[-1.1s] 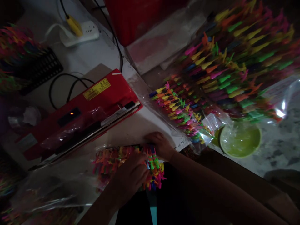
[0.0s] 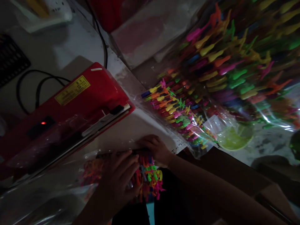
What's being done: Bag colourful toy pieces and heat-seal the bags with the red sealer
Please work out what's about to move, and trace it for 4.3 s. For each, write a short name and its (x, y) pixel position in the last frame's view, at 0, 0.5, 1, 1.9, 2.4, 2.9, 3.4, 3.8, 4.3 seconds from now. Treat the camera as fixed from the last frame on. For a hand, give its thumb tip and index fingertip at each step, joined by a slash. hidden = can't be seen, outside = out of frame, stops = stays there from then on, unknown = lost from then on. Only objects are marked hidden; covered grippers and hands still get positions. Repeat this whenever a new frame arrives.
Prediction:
clear plastic bag of colourful toy pieces: (123, 177) (121, 179) (120, 179) (118, 177) (120, 178) (121, 182) (121, 188) (119, 181) (116, 191)
left hand: (139, 178)/(140, 166) (137, 176)/(136, 167) (136, 179)/(136, 171) (131, 174)/(134, 168) (132, 172)/(134, 161) (133, 168)/(136, 163) (121, 192)/(114, 177) (130, 207)/(122, 203) (120, 217)/(101, 218)
right hand: (142, 159)/(136, 151) (140, 160)/(135, 153) (138, 158)/(136, 155) (138, 156)/(133, 153) (138, 160)/(134, 154) (136, 162)/(134, 151) (142, 159)/(135, 150) (150, 161)/(139, 152) (147, 161)/(134, 160)

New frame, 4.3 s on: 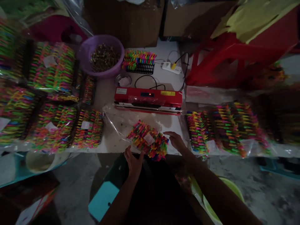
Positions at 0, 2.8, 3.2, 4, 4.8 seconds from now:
clear plastic bag of colourful toy pieces: (147, 139) (128, 145) (123, 145) (127, 146) (126, 152)
left hand: (142, 150)/(130, 145) (114, 134)/(115, 140) (115, 136)/(117, 134) (116, 131)/(118, 129) (123, 134)/(124, 137)
right hand: (171, 138)/(164, 134) (140, 130)/(140, 130) (130, 136)/(134, 140) (136, 135)/(135, 136) (133, 139)/(134, 141)

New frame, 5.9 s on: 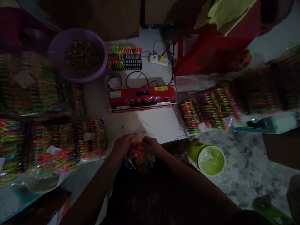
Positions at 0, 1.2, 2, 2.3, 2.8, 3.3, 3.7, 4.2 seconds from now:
clear plastic bag of colourful toy pieces: (138, 153) (139, 159) (142, 158) (150, 158) (150, 160) (159, 165) (159, 164) (161, 169)
left hand: (133, 138)/(133, 140) (133, 143)/(133, 145) (121, 161)/(124, 158) (128, 156)/(124, 147) (122, 174)/(119, 161) (131, 178)/(130, 167) (146, 190)/(146, 177) (135, 184)/(132, 184)
right hand: (141, 143)/(142, 144) (144, 145)/(144, 148) (154, 167)/(154, 159) (163, 138)/(159, 132) (179, 145)/(168, 143) (188, 151)/(177, 143) (179, 138)/(171, 135) (194, 149)/(188, 148)

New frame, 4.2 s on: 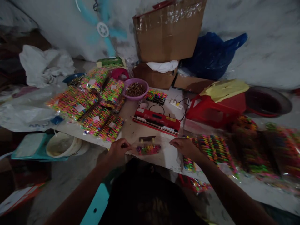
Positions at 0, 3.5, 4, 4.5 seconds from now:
clear plastic bag of colourful toy pieces: (148, 146) (151, 143) (151, 142) (152, 140)
right hand: (172, 143)/(170, 145) (166, 126)/(166, 127) (167, 124)/(166, 124) unknown

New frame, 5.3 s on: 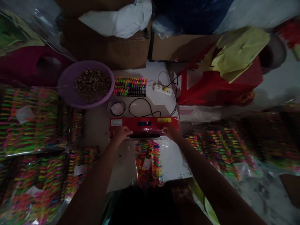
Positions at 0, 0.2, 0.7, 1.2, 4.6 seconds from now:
clear plastic bag of colourful toy pieces: (149, 162) (148, 162) (148, 162) (148, 162) (174, 191)
right hand: (162, 131)/(162, 133) (161, 132)/(162, 132) (165, 133)/(161, 130) (163, 135)/(160, 134) (182, 218)/(181, 200)

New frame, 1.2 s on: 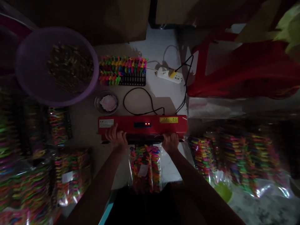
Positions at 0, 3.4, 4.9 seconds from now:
clear plastic bag of colourful toy pieces: (146, 168) (174, 200) (210, 159)
right hand: (165, 136)/(162, 134) outside/(181, 209) (212, 164)/(214, 160)

